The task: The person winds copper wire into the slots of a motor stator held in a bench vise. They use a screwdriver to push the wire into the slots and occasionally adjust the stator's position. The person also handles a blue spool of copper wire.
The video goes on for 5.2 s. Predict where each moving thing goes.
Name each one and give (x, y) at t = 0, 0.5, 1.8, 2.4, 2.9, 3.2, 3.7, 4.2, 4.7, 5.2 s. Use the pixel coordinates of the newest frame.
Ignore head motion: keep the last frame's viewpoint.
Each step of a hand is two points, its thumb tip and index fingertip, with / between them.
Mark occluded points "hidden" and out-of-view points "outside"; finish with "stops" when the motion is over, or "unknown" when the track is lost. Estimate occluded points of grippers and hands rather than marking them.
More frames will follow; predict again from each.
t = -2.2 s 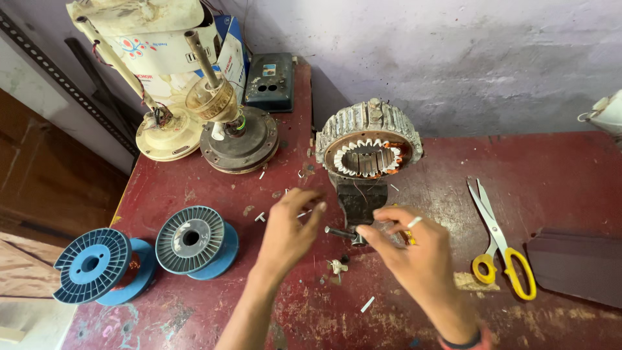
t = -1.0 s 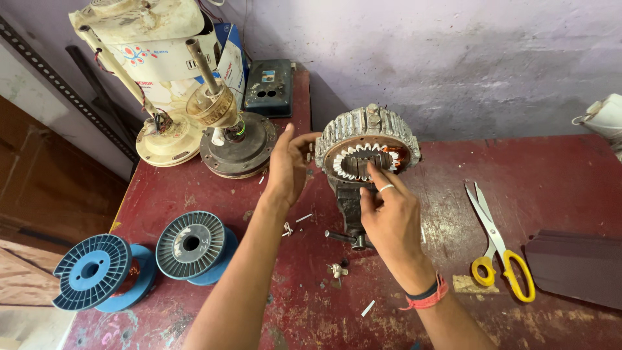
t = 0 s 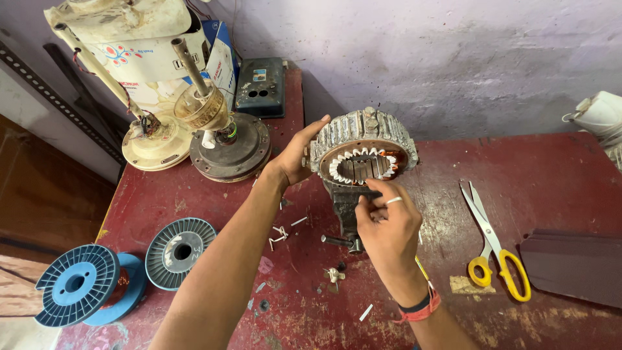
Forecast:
thin copper wire strand: (365, 190) (357, 191) (373, 193) (379, 197) (381, 199) (382, 197) (380, 197) (379, 201) (378, 198) (374, 191)
left hand: (326, 117)/(345, 130) (329, 114)/(349, 131) (331, 118)/(355, 131) (329, 121)/(355, 128) (326, 123)/(350, 126) (320, 143)/(337, 142) (365, 188)/(358, 157) (362, 189)/(357, 158) (362, 191)/(358, 159) (358, 188)/(353, 155)
right hand: (363, 198)/(368, 182) (337, 207)/(349, 208) (373, 210)/(365, 219) (381, 222)/(373, 231) (385, 235)/(377, 247) (385, 234)/(378, 244) (381, 236)/(375, 245) (383, 247)/(374, 256) (398, 211)/(412, 187) (388, 187)/(373, 155)

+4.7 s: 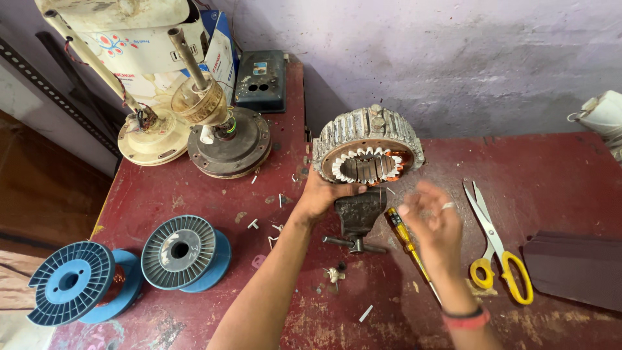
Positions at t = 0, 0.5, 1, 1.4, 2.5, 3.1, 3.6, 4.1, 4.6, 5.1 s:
thin copper wire strand: (381, 198) (377, 191) (375, 189) (375, 187) (368, 186) (368, 187) (366, 187) (367, 189) (366, 191) (376, 195)
right hand: (401, 212)/(416, 187) (391, 187)/(376, 153) (379, 189)/(372, 153) (385, 191)/(369, 161) (367, 183)/(367, 157) (374, 185)/(373, 163) (370, 183)/(369, 161) (374, 187)/(373, 157) (371, 188)/(372, 160) (383, 203)/(385, 198)

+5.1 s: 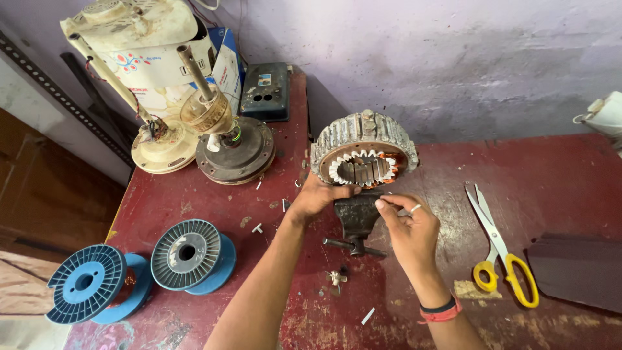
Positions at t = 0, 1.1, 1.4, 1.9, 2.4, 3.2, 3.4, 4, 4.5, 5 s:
thin copper wire strand: (375, 197) (364, 220) (365, 200) (336, 202) (333, 220) (340, 210) (342, 207) (361, 212) (384, 217) (373, 204)
left hand: (356, 193)/(358, 167) (357, 193)/(353, 157) (356, 193)/(355, 160) (356, 192)/(353, 157) (357, 188)/(353, 155) (358, 190)/(355, 160) (358, 190)/(356, 162) (359, 191)/(354, 157) (362, 191)/(358, 160) (353, 195)/(332, 162)
right hand: (381, 205)/(384, 201) (382, 197)/(388, 136) (369, 189)/(370, 159) (391, 179)/(390, 126) (410, 175)/(387, 131) (388, 176)/(396, 134) (390, 179)/(392, 136) (388, 193)/(390, 137) (376, 187)/(379, 168) (396, 199)/(408, 163)

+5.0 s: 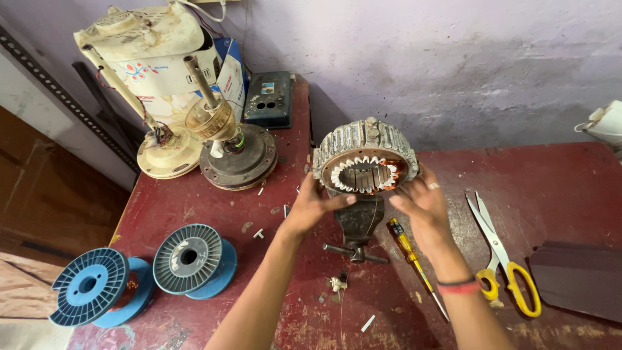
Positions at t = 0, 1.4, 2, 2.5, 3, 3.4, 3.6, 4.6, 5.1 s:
thin copper wire strand: (373, 216) (373, 216) (373, 216) (373, 216) (373, 216) (374, 228) (367, 242) (372, 207) (357, 188)
metal vise handle bar: (355, 254) (325, 241) (327, 245) stops
left hand: (353, 198)/(332, 164) (306, 241)/(304, 221) (319, 225)/(304, 246) (320, 224)/(305, 246) (315, 235)/(313, 234) (354, 239)/(353, 231) (355, 246)/(359, 233) (357, 219)/(353, 199) (291, 164)/(309, 157)
right hand: (396, 203)/(409, 167) (330, 250)/(396, 210) (329, 236)/(390, 206) (326, 236)/(389, 207) (354, 247)/(394, 211) (370, 229)/(375, 233) (370, 240)/(374, 243) (385, 190)/(389, 182) (369, 173)/(372, 168)

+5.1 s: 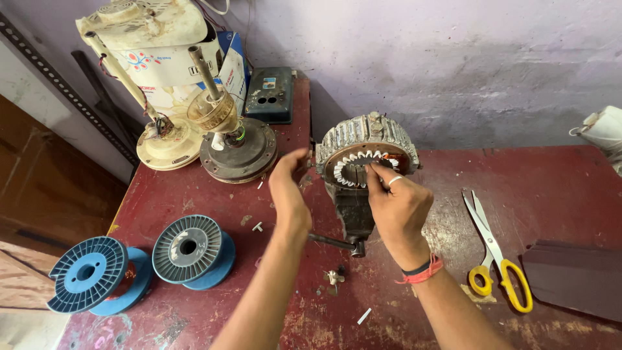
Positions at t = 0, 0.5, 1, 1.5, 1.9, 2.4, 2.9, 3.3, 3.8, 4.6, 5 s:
thin copper wire strand: (365, 167) (357, 160) (361, 172) (369, 184) stops
left hand: (294, 159)/(311, 153) (327, 121)/(351, 145) (331, 128)/(347, 141) (329, 125)/(350, 140) (322, 121)/(350, 136) (319, 126)/(353, 139) (323, 127)/(353, 138) (335, 121)/(359, 140) (311, 189)/(327, 147) (360, 197)/(359, 166) (360, 194)/(358, 163)
right hand: (369, 168)/(373, 163) (364, 167)/(368, 162) (370, 184)/(377, 177) (378, 212)/(383, 204) (383, 214)/(387, 210) (384, 222)/(385, 227) (382, 223)/(384, 231) (379, 236)/(380, 244) (376, 238)/(377, 245) (385, 244)/(386, 252) (386, 246)/(386, 256)

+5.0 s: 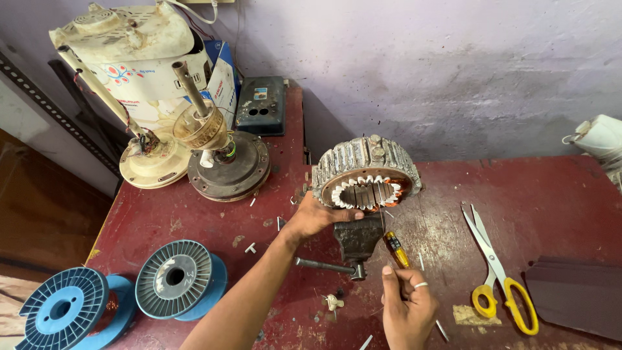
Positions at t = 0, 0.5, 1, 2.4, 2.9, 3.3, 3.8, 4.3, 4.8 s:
thin copper wire strand: (382, 233) (383, 236) (384, 239) (375, 221) (364, 216) (364, 213) (375, 216) (379, 211) (376, 221)
left hand: (360, 218)/(356, 183) (359, 218)/(357, 184) (358, 217)/(356, 183) (356, 216)/(351, 174) (354, 215)/(353, 184) (357, 212)/(357, 182) (360, 237)/(346, 225) (374, 238)/(374, 236) (373, 249)/(376, 237)
right hand: (388, 272)/(388, 283) (387, 282)/(387, 293) (390, 288)/(390, 298) (403, 207)/(382, 178) (370, 220)/(369, 187) (365, 210)/(363, 191) (385, 199)/(375, 181) (385, 194)/(373, 178) (368, 206)/(368, 177)

